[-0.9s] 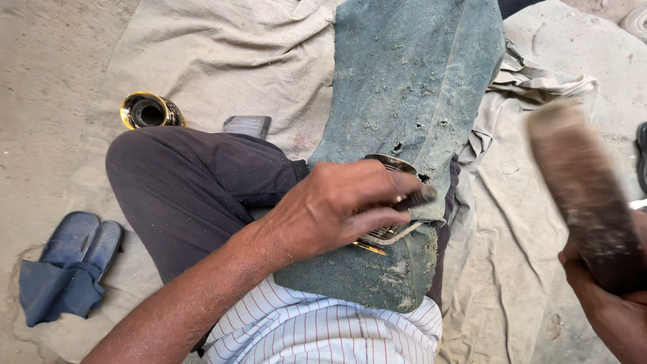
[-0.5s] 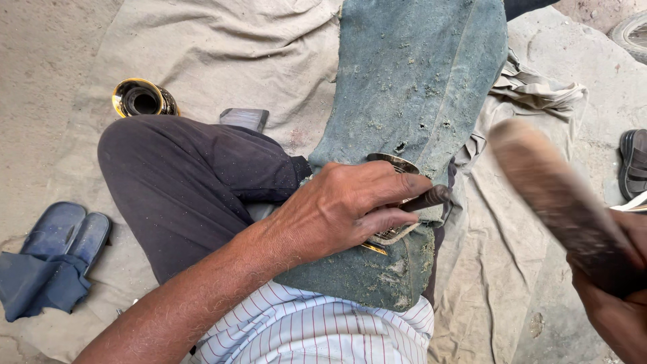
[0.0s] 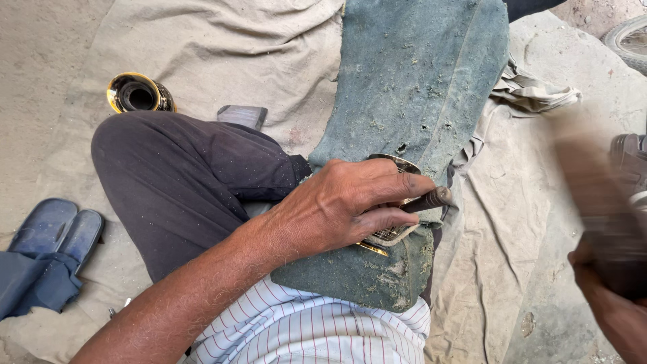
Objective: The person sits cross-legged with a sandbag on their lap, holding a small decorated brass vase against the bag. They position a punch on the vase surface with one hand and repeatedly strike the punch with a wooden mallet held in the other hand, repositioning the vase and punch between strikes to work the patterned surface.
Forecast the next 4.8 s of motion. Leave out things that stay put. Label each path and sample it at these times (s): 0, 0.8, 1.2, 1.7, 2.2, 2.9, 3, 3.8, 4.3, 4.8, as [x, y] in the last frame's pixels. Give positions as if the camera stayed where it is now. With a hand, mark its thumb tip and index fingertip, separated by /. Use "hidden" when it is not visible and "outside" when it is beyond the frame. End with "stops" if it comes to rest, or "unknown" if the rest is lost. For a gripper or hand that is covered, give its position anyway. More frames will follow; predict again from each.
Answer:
wooden mallet: [598, 202] [547, 231] [560, 226] [618, 209] [607, 279] [556, 200] [602, 185] [623, 246] [546, 218] [547, 218]
dark metal punch: [426, 201] [423, 201] [426, 200] [430, 198] [430, 194] [433, 189] [434, 183] [436, 190] stops
left hand: [411, 228]/[435, 187] [406, 223]/[431, 188] [411, 223]/[435, 186] [411, 225]/[437, 187] [413, 220]/[436, 186] [418, 216]/[438, 173] [418, 213]/[438, 171] [418, 215]/[445, 171] [418, 221]/[439, 180] [418, 219]/[443, 176]
right hand: [587, 257]/[586, 236] [599, 272]/[592, 257] [608, 265]/[599, 254] [613, 262]/[604, 250] [564, 248]/[589, 236] [566, 257]/[571, 233] [559, 257]/[570, 230] [563, 262]/[580, 240] [575, 250]/[568, 233] [567, 260]/[568, 258]

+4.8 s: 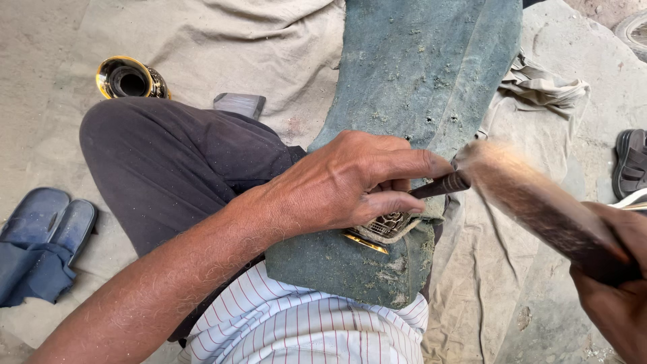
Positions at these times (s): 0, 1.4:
right hand: [570, 258]/[571, 256] [580, 253]/[598, 235]

